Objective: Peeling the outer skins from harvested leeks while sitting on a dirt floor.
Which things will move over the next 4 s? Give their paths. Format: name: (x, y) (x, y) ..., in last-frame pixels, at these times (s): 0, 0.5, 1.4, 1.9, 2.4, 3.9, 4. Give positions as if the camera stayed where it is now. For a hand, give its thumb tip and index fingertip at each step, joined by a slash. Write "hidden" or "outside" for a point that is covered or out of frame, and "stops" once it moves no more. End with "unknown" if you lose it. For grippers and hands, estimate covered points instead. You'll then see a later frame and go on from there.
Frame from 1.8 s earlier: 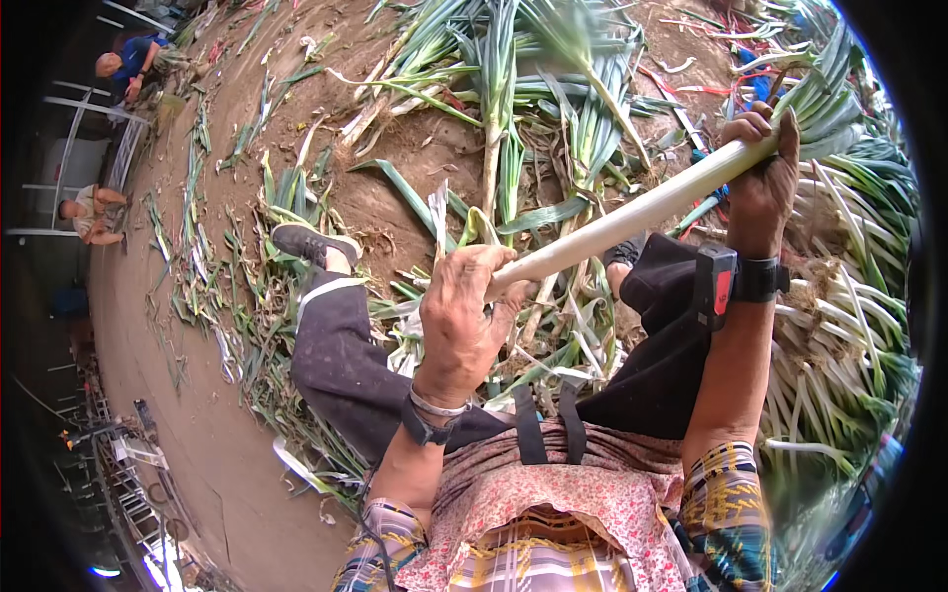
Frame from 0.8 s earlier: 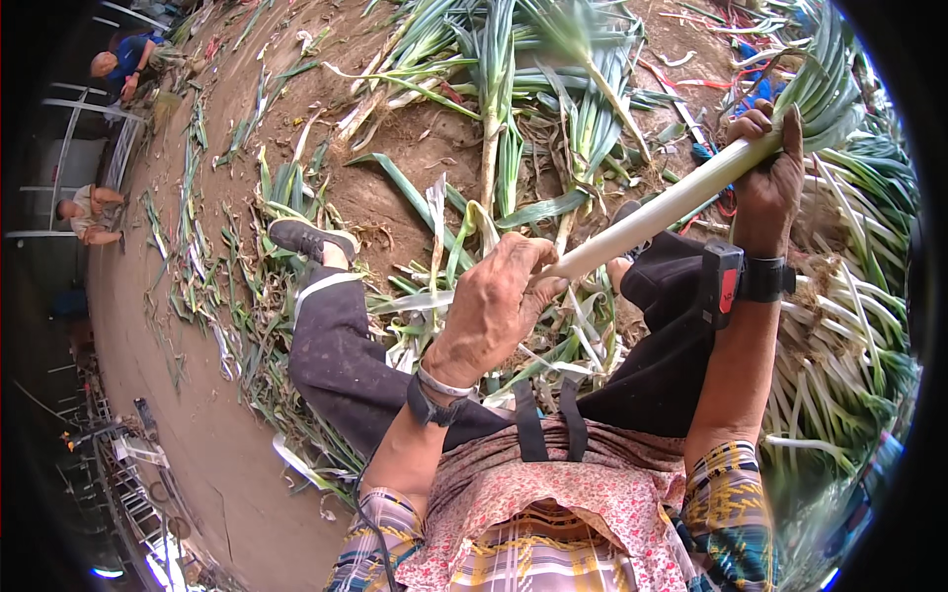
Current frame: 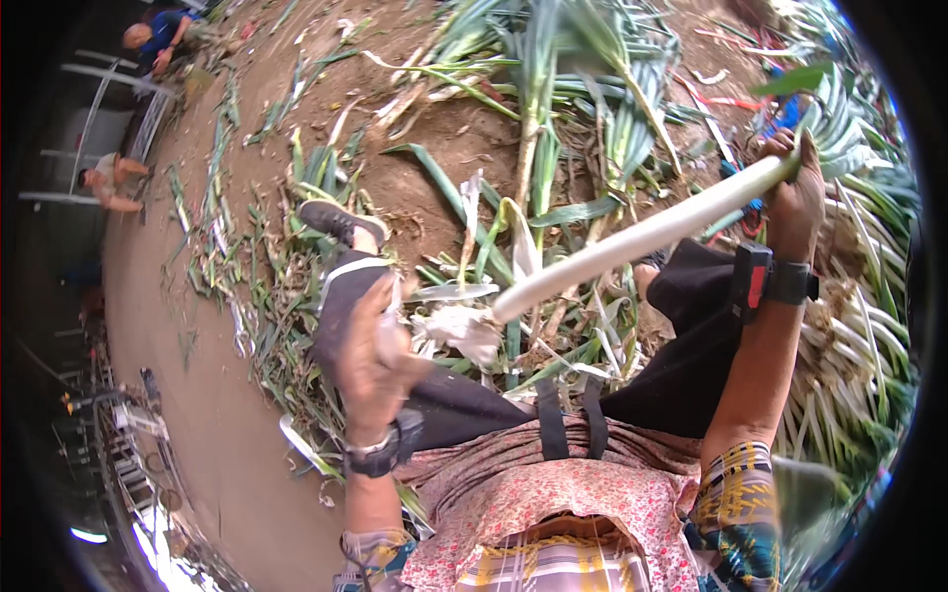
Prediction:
long white leek: (674, 223) (660, 174) hidden hidden hidden hidden hidden
thick leek with green leaves: (530, 136) (530, 136) (530, 136) (530, 136) (547, 149) (529, 206) (540, 210)
left hand: (414, 344)/(391, 294) (394, 454)/(385, 425) (451, 403)/(438, 317) (523, 195)/(521, 187) (557, 196)/(558, 201) (519, 396)/(508, 371) (518, 401)/(506, 374)
right hand: (805, 131)/(790, 135) (737, 100)/(751, 88) (881, 315)/(884, 299) (616, 210)/(615, 204) (585, 277)/(589, 275) (600, 274)/(605, 226) (618, 225)/(604, 188)

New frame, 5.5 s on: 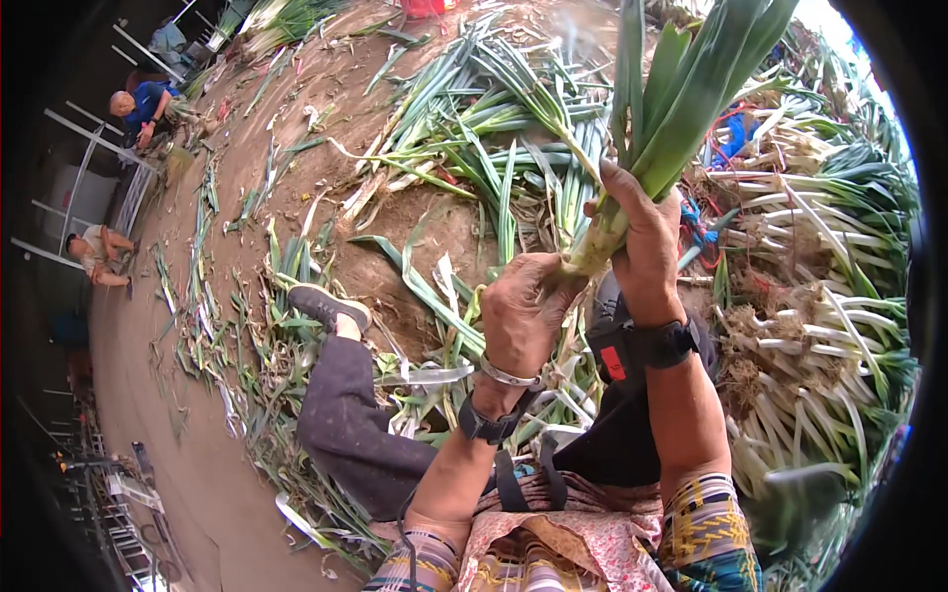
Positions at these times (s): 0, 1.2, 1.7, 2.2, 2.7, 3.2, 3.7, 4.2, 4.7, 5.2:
thick leek with green leaves: (600, 237) (571, 252) (568, 254) (543, 290) (415, 298) (375, 324) (375, 327) (393, 317) (454, 306) (458, 304)
broad white peeled leek skin: hidden (396, 503) (353, 492) (363, 466) stops
left hand: (573, 284)/(561, 259) (264, 561)/(271, 554) (283, 509)/(260, 474) (508, 415)/(485, 367) (396, 421)/(443, 430) (391, 442)/(438, 461) (391, 447)/(437, 481) (408, 462)/(449, 504) (429, 457)/(460, 459) (427, 458)/(451, 459)
right hand: (613, 165)/(614, 155) (594, 146)/(593, 155) (610, 161)/(596, 148) (556, 217)/(540, 200) (522, 202)/(504, 185) (520, 199)/(503, 180) (557, 175)/(517, 168) (508, 199)/(486, 196) (482, 221)/(468, 222) (495, 227)/(473, 224)

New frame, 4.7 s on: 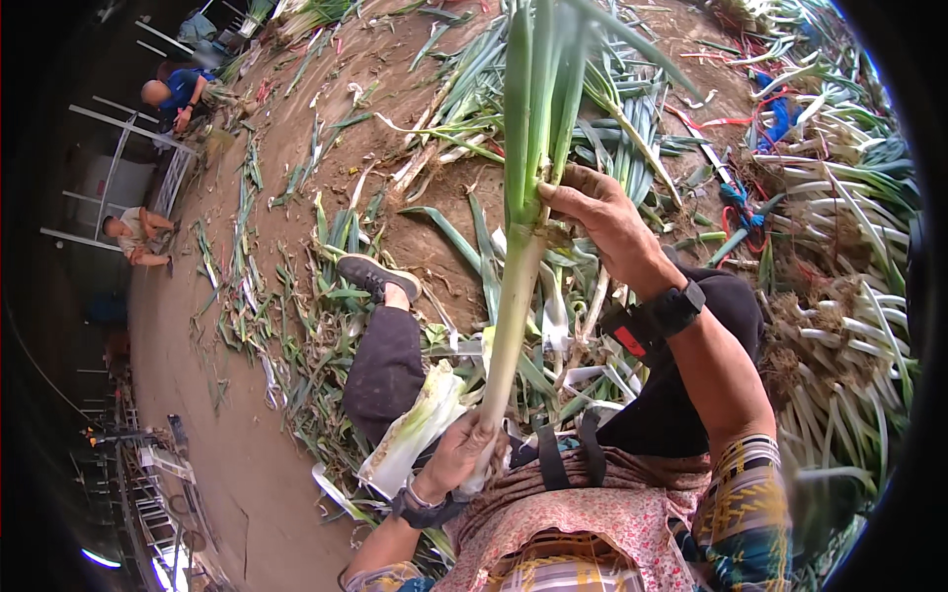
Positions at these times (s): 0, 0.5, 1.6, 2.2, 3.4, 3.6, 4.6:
thick leek with green leaves: (521, 266) (524, 265) (488, 267) (534, 264) (493, 264) (486, 264) (382, 57)
left hand: (484, 423)/(512, 427) (480, 424)/(503, 427) (462, 419)/(489, 415) (498, 425)/(503, 427) (451, 424)/(484, 424) (442, 425)/(469, 420) (502, 224)/(468, 184)
right hand: (548, 185)/(533, 187) (561, 191)/(537, 189) (561, 334)/(546, 302) (558, 187)/(543, 196) (566, 202)/(566, 188) (595, 174)/(570, 157) (680, 157)/(617, 138)

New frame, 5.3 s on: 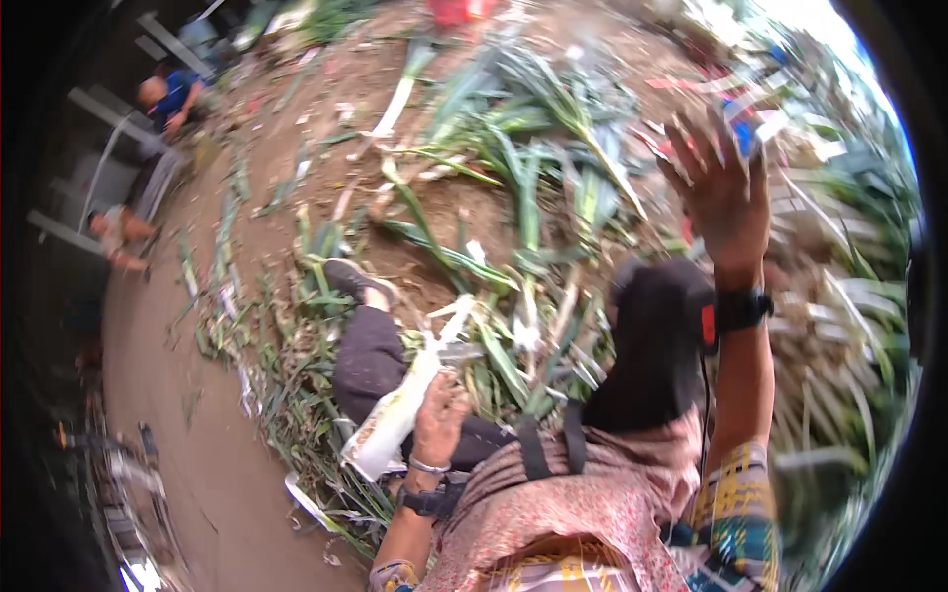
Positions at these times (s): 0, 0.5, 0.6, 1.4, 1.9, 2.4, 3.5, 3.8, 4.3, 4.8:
leek with withered outer leaves: (575, 274) (575, 274) (575, 274) (575, 274) (578, 273) (555, 266) (536, 234) (511, 249) (603, 234) (647, 221)
left hand: (465, 403)/(449, 375) (495, 376)/(485, 353) (508, 371)/(498, 349) (553, 319)/(541, 307) (578, 313)/(566, 306) (555, 324)/(541, 325) (542, 351)/(523, 339) (516, 340)/(508, 330) (565, 305)/(543, 283) (565, 296)/(569, 271)
right hand: (762, 149)/(706, 111) (736, 291)/(721, 287) (719, 301)/(698, 290) (639, 299)/(653, 292) (646, 304)/(650, 301) (671, 269)/(670, 262) (581, 192)/(571, 202) (557, 320)/(574, 301) (640, 140)/(623, 138) (665, 147)/(654, 145)

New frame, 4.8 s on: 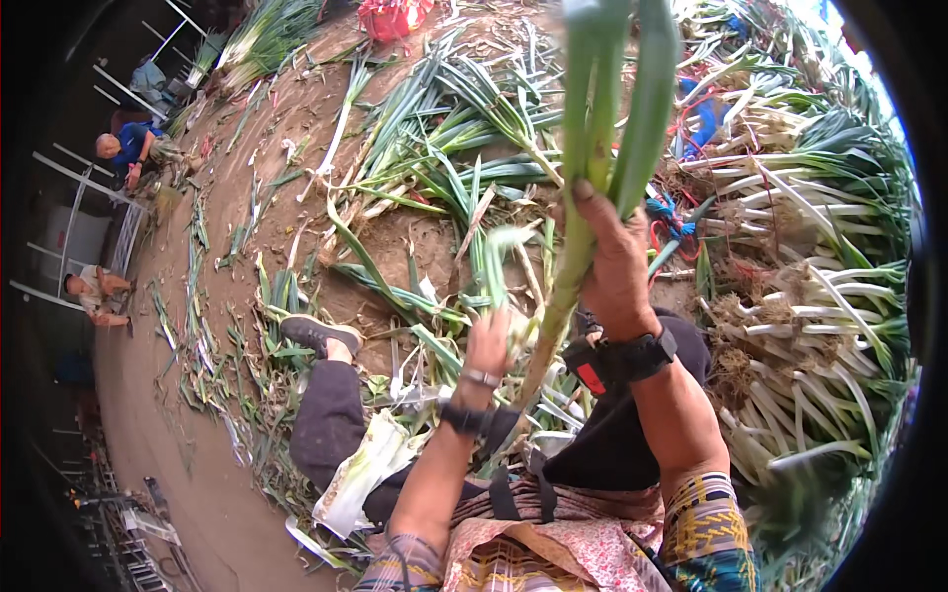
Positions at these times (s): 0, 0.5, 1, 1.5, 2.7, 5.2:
leek with withered outer leaves: (570, 281) (559, 250) (553, 255) (538, 246) (576, 254) (559, 261)
left hand: (506, 340)/(507, 313) (552, 292)/(538, 265) (545, 302)/(532, 287) (459, 343)/(461, 329) (559, 310)/(552, 266) (379, 317)/(390, 311)
right hand: (585, 187)/(572, 183) (578, 179)/(562, 177) (553, 189)/(548, 187) (539, 175)/(541, 172) (617, 176)/(581, 132) (661, 162)/(642, 127)

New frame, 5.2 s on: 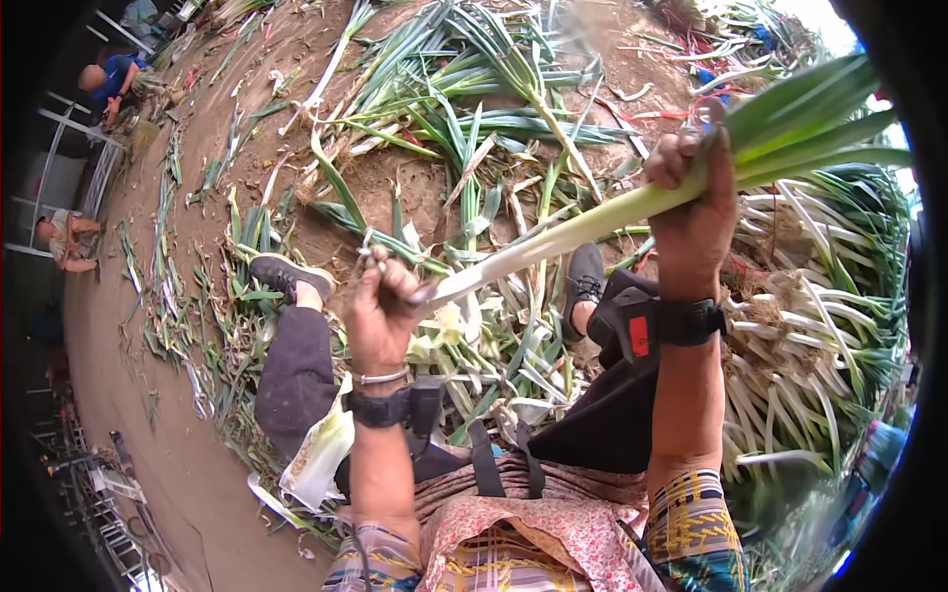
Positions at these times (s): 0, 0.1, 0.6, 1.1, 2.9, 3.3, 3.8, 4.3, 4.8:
leek with withered outer leaves: (607, 219) (619, 224) (614, 230) (592, 226) (572, 247) (628, 230) (738, 269) (874, 230) hidden
left hand: (377, 256)/(390, 250) (319, 277)/(329, 273) (200, 332)/(207, 332) (369, 302)/(390, 285) (309, 318)/(315, 319) (366, 283)/(359, 263) (473, 335)/(478, 340) (641, 280)/(624, 240) (533, 285)/(526, 286)
right hand: (728, 142)/(708, 103) (761, 152)/(744, 116) (804, 192)/(790, 190) (777, 178)/(767, 183) (767, 178)/(762, 184) (765, 203)/(759, 200) (804, 216)/(797, 210) (896, 304)/(900, 275) (771, 210)/(763, 182)

